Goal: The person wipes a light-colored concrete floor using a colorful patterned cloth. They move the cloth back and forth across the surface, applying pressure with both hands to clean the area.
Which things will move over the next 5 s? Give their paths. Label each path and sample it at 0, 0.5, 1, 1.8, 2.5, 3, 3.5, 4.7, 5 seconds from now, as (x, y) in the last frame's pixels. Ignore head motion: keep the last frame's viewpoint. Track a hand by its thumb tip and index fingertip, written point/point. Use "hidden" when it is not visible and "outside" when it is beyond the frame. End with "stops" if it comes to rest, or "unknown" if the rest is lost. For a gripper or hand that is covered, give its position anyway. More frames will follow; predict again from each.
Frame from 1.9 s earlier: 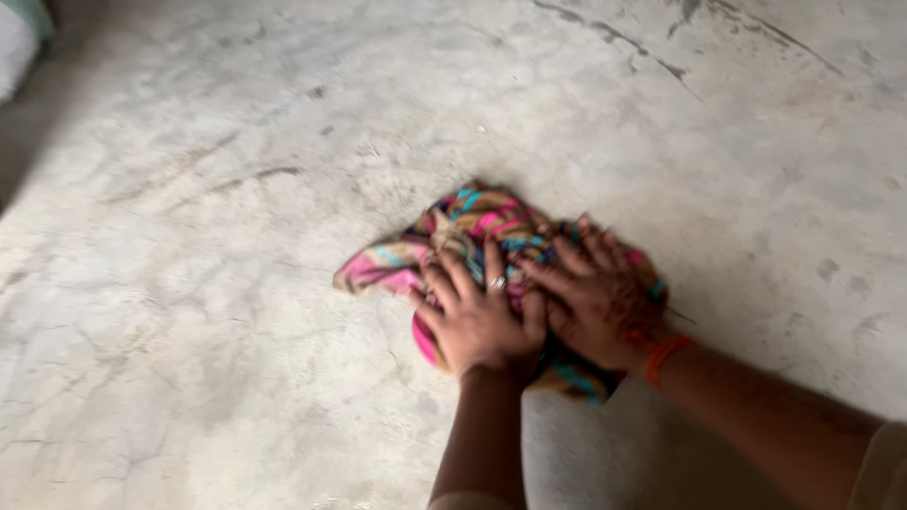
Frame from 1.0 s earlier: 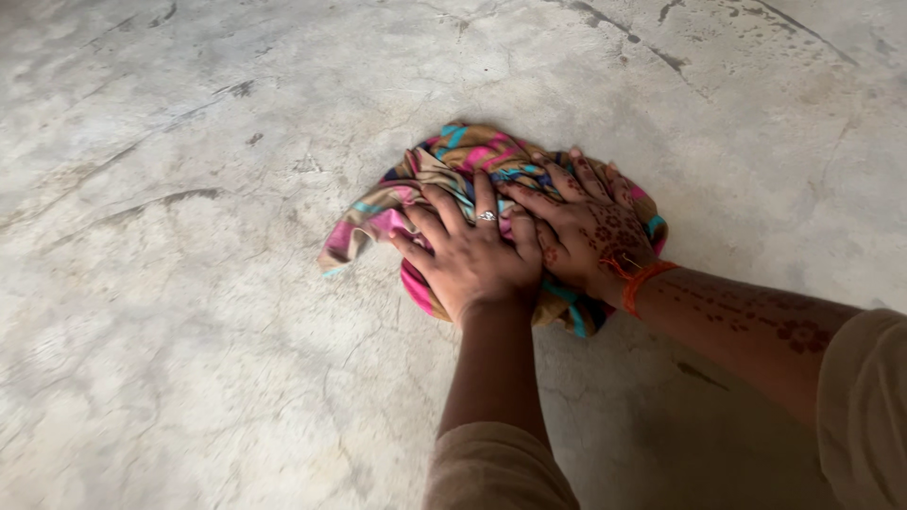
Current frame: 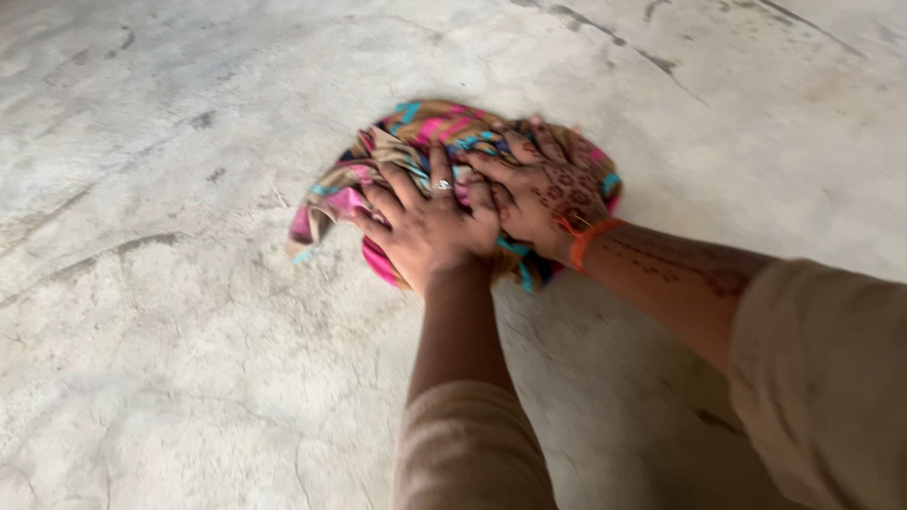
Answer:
colorful patterned cloth: (465, 188) (524, 258) (643, 301) (650, 184) (620, 101) (619, 105) (659, 178) (842, 212) (821, 155)
left hand: (474, 183)/(431, 143) (550, 270)/(500, 207) (688, 314)/(614, 239) (673, 176)/(625, 131) (634, 97)/(597, 51) (628, 109)/(598, 66) (675, 192)/(639, 136) (895, 222)/(832, 144) (870, 155)/(815, 93)
right hand: (477, 187)/(470, 148) (552, 283)/(542, 225) (694, 319)/(670, 261) (675, 180)/(653, 137) (635, 89)/(625, 60) (642, 102)/(628, 73) (678, 190)/(670, 136) (883, 203)/(852, 158) (856, 148)/(834, 107)

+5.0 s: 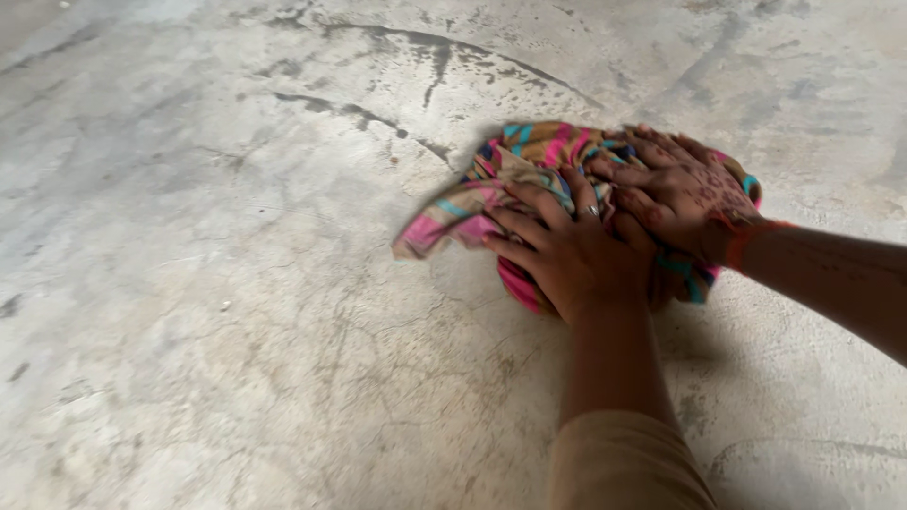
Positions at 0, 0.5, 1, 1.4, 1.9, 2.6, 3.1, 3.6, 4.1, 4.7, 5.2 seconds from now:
colorful patterned cloth: (592, 210) (583, 168) (579, 172) (522, 301) outside outside outside outside outside outside outside
left hand: (618, 210)/(562, 162) (603, 167)/(559, 126) (600, 184)/(558, 137) (530, 334)/(491, 269) outside outside outside outside outside outside outside
right hand: (621, 194)/(598, 158) (611, 166)/(597, 149) (607, 172)/(597, 133) (543, 316)/(530, 260) outside outside outside outside outside outside outside

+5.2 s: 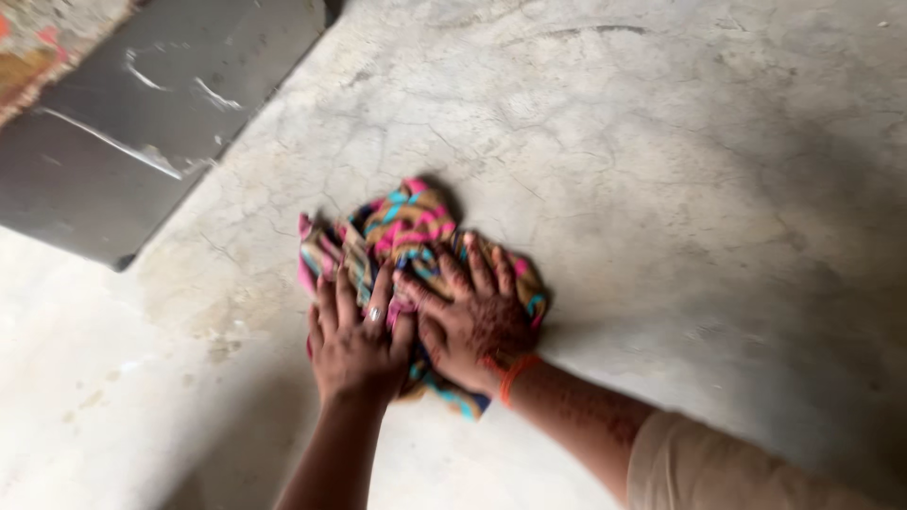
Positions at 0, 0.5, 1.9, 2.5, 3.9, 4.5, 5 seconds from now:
colorful patterned cloth: (415, 290) (372, 327) (691, 250) (677, 258) (448, 299) (527, 321) (645, 287)
left hand: (407, 313)/(383, 263) (375, 351)/(334, 298) (731, 248)/(648, 191) (695, 272)/(651, 199) (444, 296)/(391, 258) (556, 336)/(486, 283) (695, 327)/(632, 252)
right hand: (423, 321)/(403, 273) (394, 368)/(368, 310) (732, 276)/(718, 227) (704, 287)/(702, 234) (486, 329)/(478, 303) (596, 344)/(579, 309) (730, 311)/(721, 277)

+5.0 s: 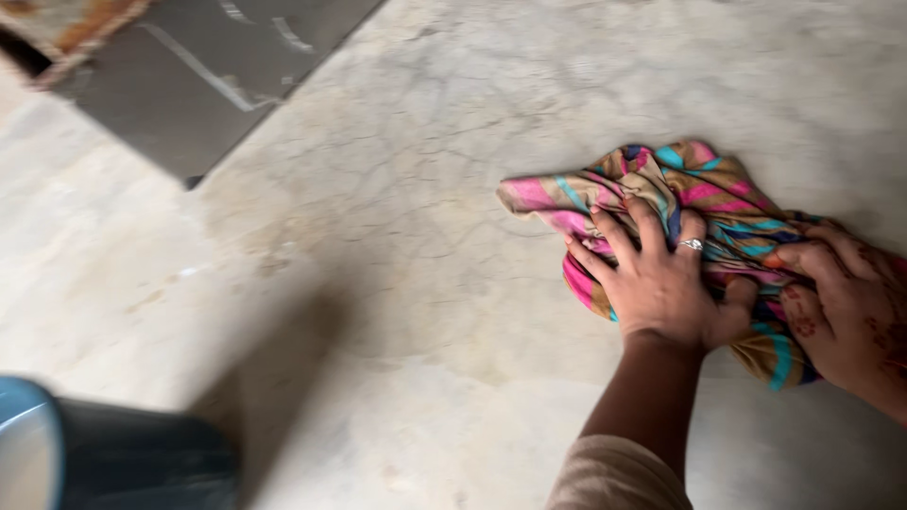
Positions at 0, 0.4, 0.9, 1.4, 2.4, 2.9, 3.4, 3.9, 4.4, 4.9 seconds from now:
colorful patterned cloth: (697, 255) (844, 252) (800, 246) (621, 248) (562, 178) (557, 184) (587, 227) (618, 215) outside outside
left hand: (749, 295)/(690, 215) outside/(847, 211) (796, 268)/(758, 198) (608, 267)/(568, 212) (555, 179)/(514, 136) (552, 186)/(519, 152) (585, 235)/(543, 190) (625, 230)/(589, 162) outside/(893, 102) outside
right hand: (789, 289)/(784, 253) outside (810, 273)/(857, 201) (624, 280)/(648, 210) (579, 186)/(568, 143) (592, 200)/(575, 159) (626, 258)/(611, 206) (686, 224)/(649, 188) outside outside

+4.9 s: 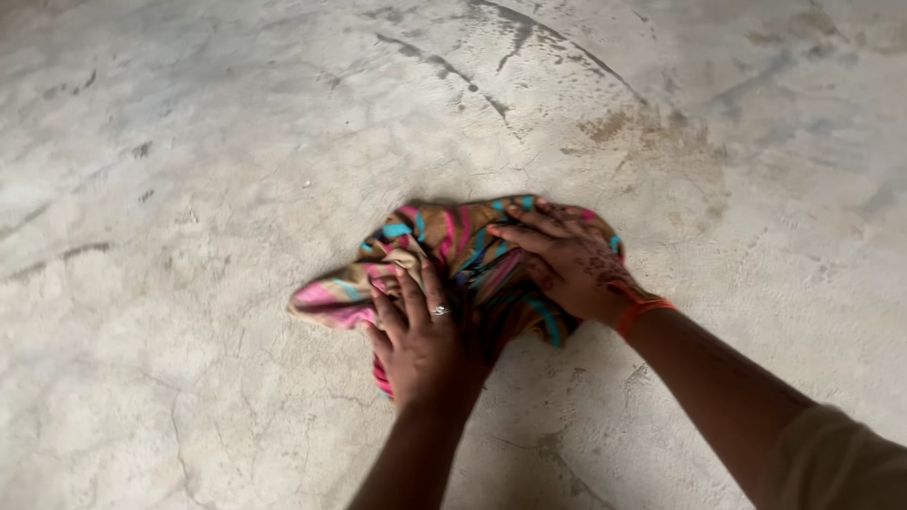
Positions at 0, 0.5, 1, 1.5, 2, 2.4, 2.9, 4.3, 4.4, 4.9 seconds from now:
colorful patterned cloth: (461, 280) (586, 264) (591, 259) (567, 279) (477, 343) (403, 435) (382, 445) (331, 361) (328, 358) (318, 336)
left hand: (514, 318)/(438, 255) (593, 301)/(538, 241) (582, 314)/(531, 242) (572, 327)/(512, 258) (474, 396)/(413, 336) (411, 492)/(342, 445) (373, 472)/(307, 441) (340, 406)/(270, 350) (337, 401)/(268, 342) (332, 376)/(279, 305)
right hand: (526, 258)/(497, 226) (654, 250)/(625, 215) (646, 244)/(630, 197) (586, 285)/(562, 241) (484, 350)/(463, 306) (409, 453)/(376, 406) (410, 478)/(373, 417) (353, 369)/(319, 324) (347, 358)/(314, 315) (321, 348)/(303, 294)

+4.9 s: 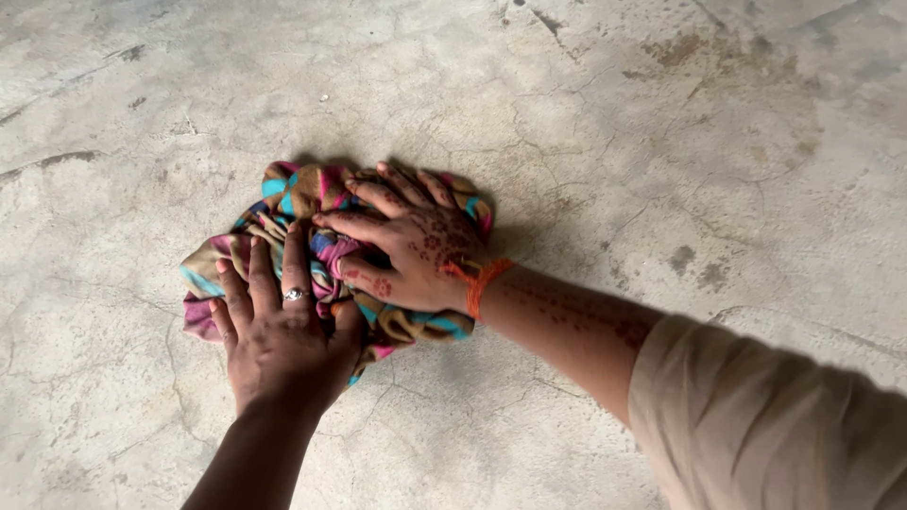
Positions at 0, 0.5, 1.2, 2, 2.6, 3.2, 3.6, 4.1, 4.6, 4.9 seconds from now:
colorful patterned cloth: (337, 262) (329, 247) (402, 267) (755, 178) (873, 208) (750, 168) (692, 187) (749, 233) outside outside
left hand: (351, 309)/(293, 224) (346, 289)/(281, 216) (400, 318)/(376, 246) (740, 228)/(752, 138) (847, 240)/(875, 159) (739, 209)/(727, 136) (702, 232)/(650, 155) (696, 279)/(696, 198) outside outside
right hand: (341, 275)/(322, 214) (335, 258)/(318, 202) (409, 278)/(427, 222) (799, 190)/(827, 145) (895, 210)/outside (752, 167)/(773, 115) (699, 195)/(702, 155) (858, 256)/(834, 199) outside outside

